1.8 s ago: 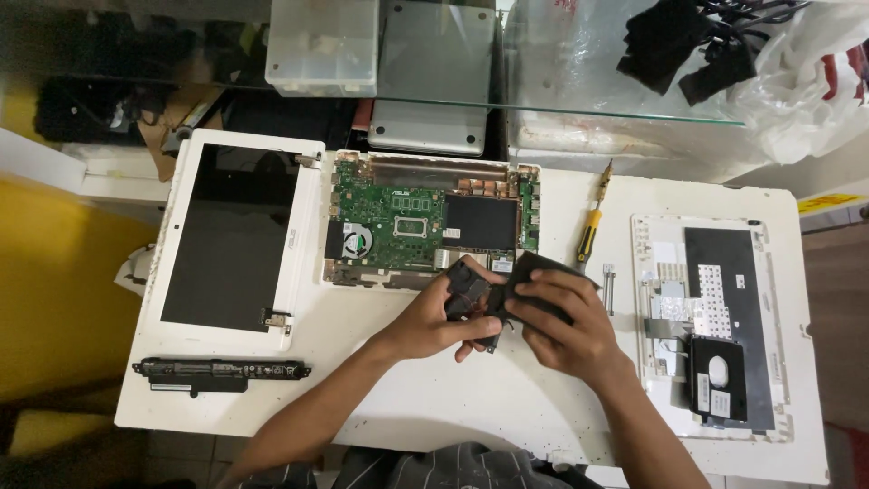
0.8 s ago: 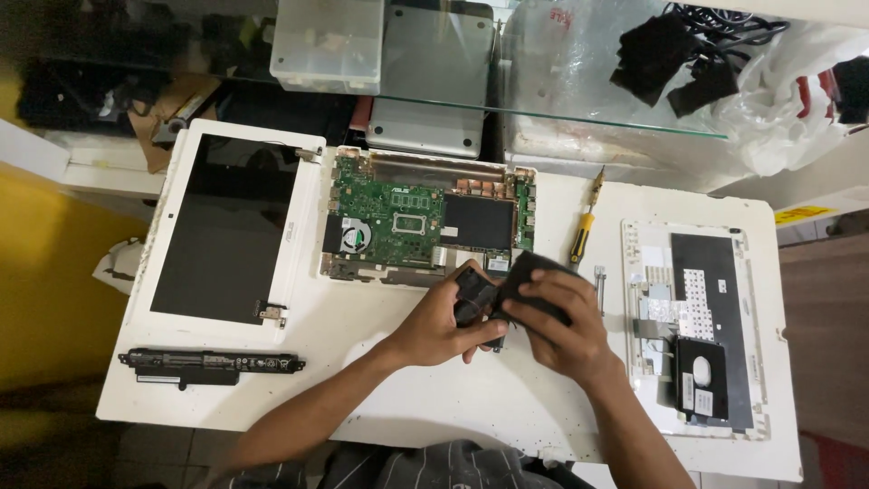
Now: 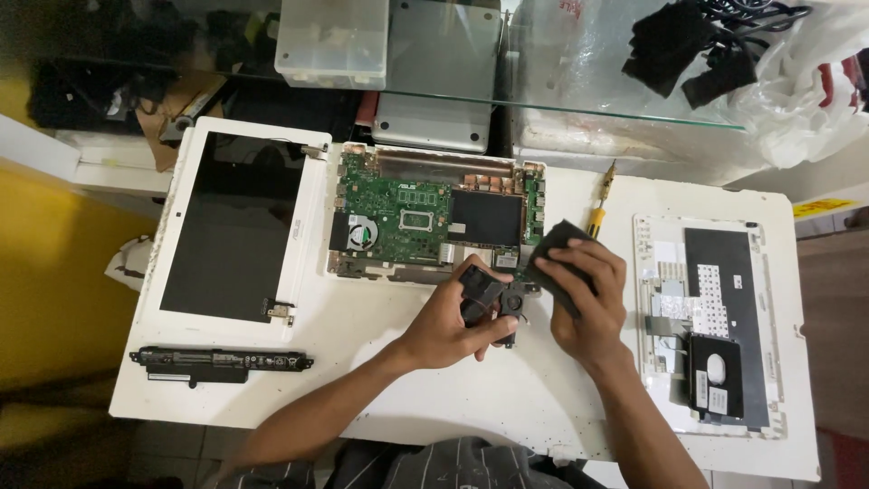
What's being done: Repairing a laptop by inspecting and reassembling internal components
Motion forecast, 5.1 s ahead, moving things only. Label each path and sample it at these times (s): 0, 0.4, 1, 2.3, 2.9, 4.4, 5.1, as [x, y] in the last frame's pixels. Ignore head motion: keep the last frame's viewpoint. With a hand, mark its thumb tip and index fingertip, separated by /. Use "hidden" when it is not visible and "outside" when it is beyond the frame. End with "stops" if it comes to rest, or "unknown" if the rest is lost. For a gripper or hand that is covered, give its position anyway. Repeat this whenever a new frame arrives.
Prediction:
dark gray sanding sponge: [563, 262] [548, 283] [569, 276] [552, 291] [550, 286] [575, 264] [557, 285]
right hand: [552, 276]/[533, 271] [541, 293]/[522, 290] [565, 288]/[541, 287] [547, 304]/[519, 307] [534, 296]/[513, 302] [552, 285]/[532, 285] [549, 299]/[523, 301]

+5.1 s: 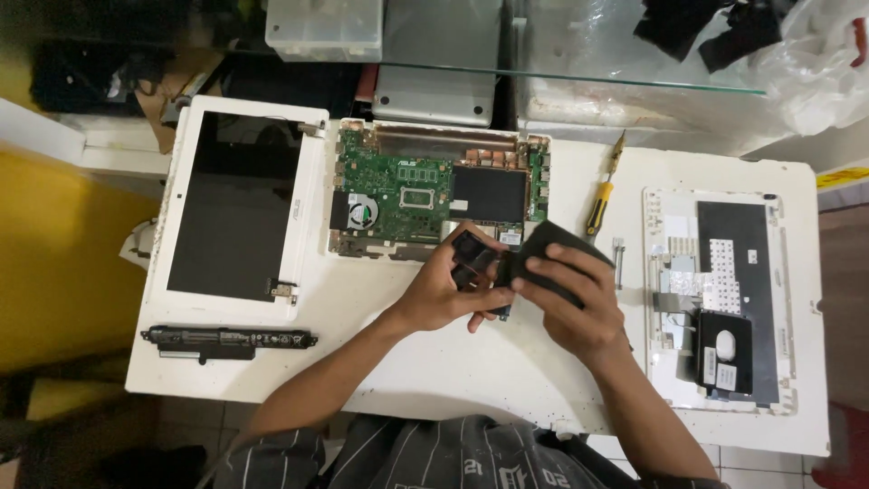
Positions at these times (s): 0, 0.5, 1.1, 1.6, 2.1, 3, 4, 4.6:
black laptop speaker assembly: [483, 266] [484, 272] [481, 263] [481, 262] [479, 261] [472, 251] [486, 256] [486, 254]
dark gray sanding sponge: [559, 261] [565, 270] [546, 249] [549, 247] [549, 255] [538, 251] [556, 243] [561, 239]
left hand: [507, 299]/[509, 249] [506, 306]/[509, 254] [506, 297]/[505, 254] [503, 294]/[502, 248] [506, 287]/[503, 242] [498, 256]/[484, 224] [513, 282]/[498, 230] [506, 267]/[493, 255]
right hand: [550, 275]/[524, 277] [550, 292]/[530, 281] [534, 267]/[508, 273] [531, 282]/[514, 277] [542, 269]/[519, 280] [507, 265]/[511, 252] [528, 257]/[527, 252] [543, 252]/[540, 239]

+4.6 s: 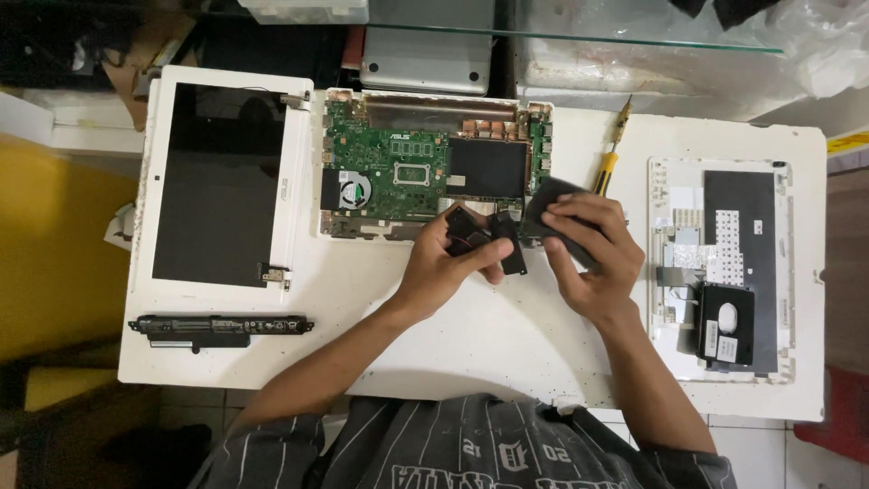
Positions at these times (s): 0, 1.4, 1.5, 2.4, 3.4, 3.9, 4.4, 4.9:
black laptop speaker assembly: [486, 236] [478, 220] [463, 209] [471, 213] [476, 225] [491, 233] [495, 243] [489, 239]
dark gray sanding sponge: [566, 219] [560, 224] [575, 219] [569, 209] [561, 226] [590, 227] [567, 233] [568, 224]
left hand: [508, 249]/[493, 237] [492, 228]/[489, 202] [476, 216]/[473, 192] [487, 224]/[485, 196] [493, 236]/[490, 210] [501, 243]/[499, 218] [507, 249]/[513, 221] [501, 245]/[505, 215]
right hand: [547, 234]/[544, 219] [530, 242]/[530, 235] [543, 237]/[540, 232] [535, 229]/[523, 231] [533, 245]/[531, 240] [566, 247]/[564, 236] [539, 246]/[536, 244] [540, 243]/[539, 242]

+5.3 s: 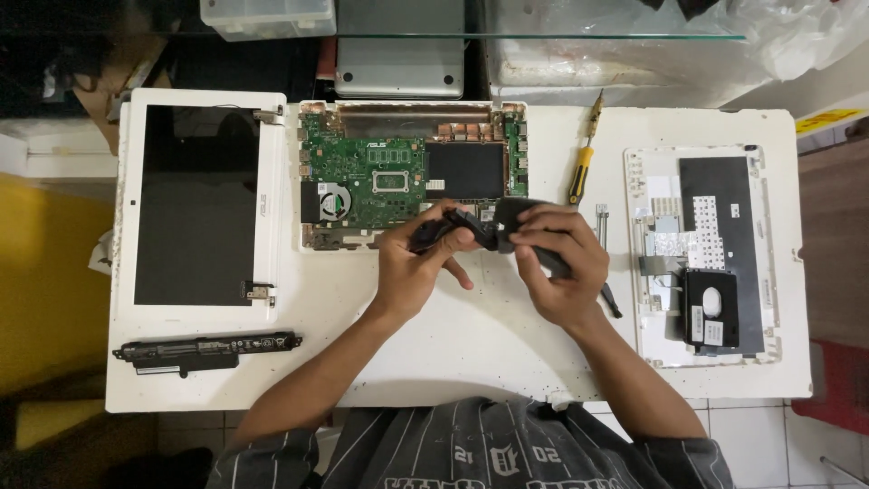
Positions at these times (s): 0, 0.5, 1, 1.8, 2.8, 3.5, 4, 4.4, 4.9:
black laptop speaker assembly: [455, 225] [460, 234] [473, 243] [471, 248] [470, 247] [467, 245] [435, 215] [441, 223] [447, 220]
dark gray sanding sponge: [532, 231] [527, 237] [538, 233] [534, 232] [533, 231] [530, 232] [553, 217] [538, 221] [534, 225]
left hand: [467, 233]/[465, 206] [473, 243]/[472, 218] [484, 256]/[484, 220] [488, 260]/[474, 254] [490, 259]/[478, 250] [486, 258]/[480, 239] [451, 223]/[435, 194] [456, 226]/[440, 199] [464, 224]/[461, 192]
right hand: [519, 238]/[516, 234] [505, 246]/[506, 245] [517, 253]/[516, 247] [511, 246]/[511, 244] [512, 244]/[509, 245] [511, 244]/[508, 244] [541, 226]/[543, 221] [516, 233]/[518, 229] [498, 239]/[498, 234]

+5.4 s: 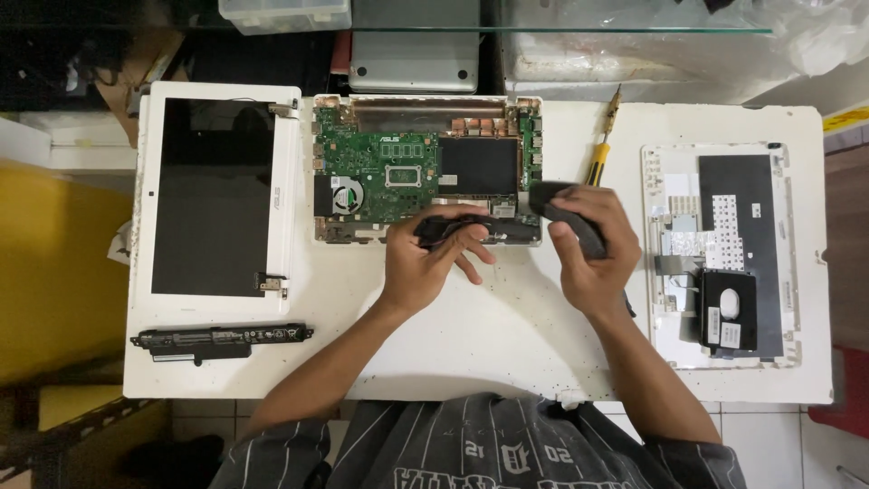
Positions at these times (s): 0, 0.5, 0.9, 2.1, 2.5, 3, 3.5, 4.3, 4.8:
black laptop speaker assembly: [462, 227] [474, 232] [470, 231] [478, 238] [482, 238] [484, 238] [482, 236] [474, 246] [466, 238]
dark gray sanding sponge: [566, 216] [555, 221] [544, 219] [548, 226] [551, 229] [555, 232] [555, 222] stops
left hand: [483, 230]/[483, 212] [492, 239]/[492, 218] [488, 233]/[489, 215] [490, 243]/[492, 221] [495, 245]/[497, 222] [493, 245]/[498, 222] [494, 246]/[498, 221] [492, 256]/[495, 240] [483, 240]/[479, 232]
right hand: [550, 223]/[552, 208] [536, 242]/[529, 233] [527, 245]/[519, 236] [525, 244]/[518, 241] [530, 245]/[522, 246] stops

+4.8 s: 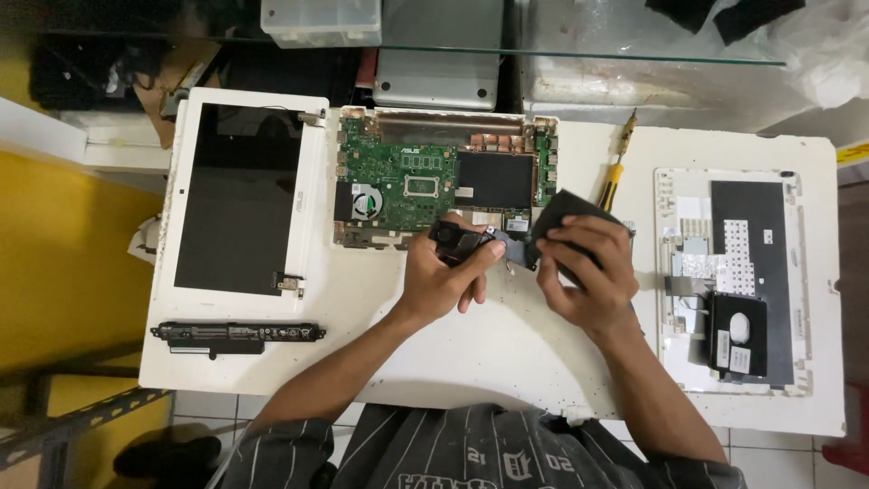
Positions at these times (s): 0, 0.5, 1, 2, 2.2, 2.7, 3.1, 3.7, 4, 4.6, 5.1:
black laptop speaker assembly: [482, 244] [470, 236] [471, 236] [486, 252] [491, 257] [490, 256] [491, 254] [489, 257] [491, 260] stops
dark gray sanding sponge: [573, 231] [552, 251] [527, 265] [544, 273] [553, 267] [554, 266] [560, 267] [560, 264] [563, 270] [565, 274] [570, 265]
left hand: [499, 248]/[495, 240] [491, 244]/[485, 236] [494, 242]/[502, 225] [514, 270]/[512, 226] [518, 276]/[518, 232] [518, 274]/[518, 230] [518, 272]/[515, 228] [517, 273]/[516, 233] [521, 279]/[520, 236] [522, 277]/[520, 240] [525, 275]/[524, 234]
right hand: [540, 260]/[538, 258] [524, 281]/[520, 269] [524, 279]/[502, 272] [530, 261]/[515, 256] [537, 259]/[522, 258] [544, 254]/[526, 250] [548, 251]/[535, 246] [544, 246]/[530, 247] [548, 248]/[534, 247] stops

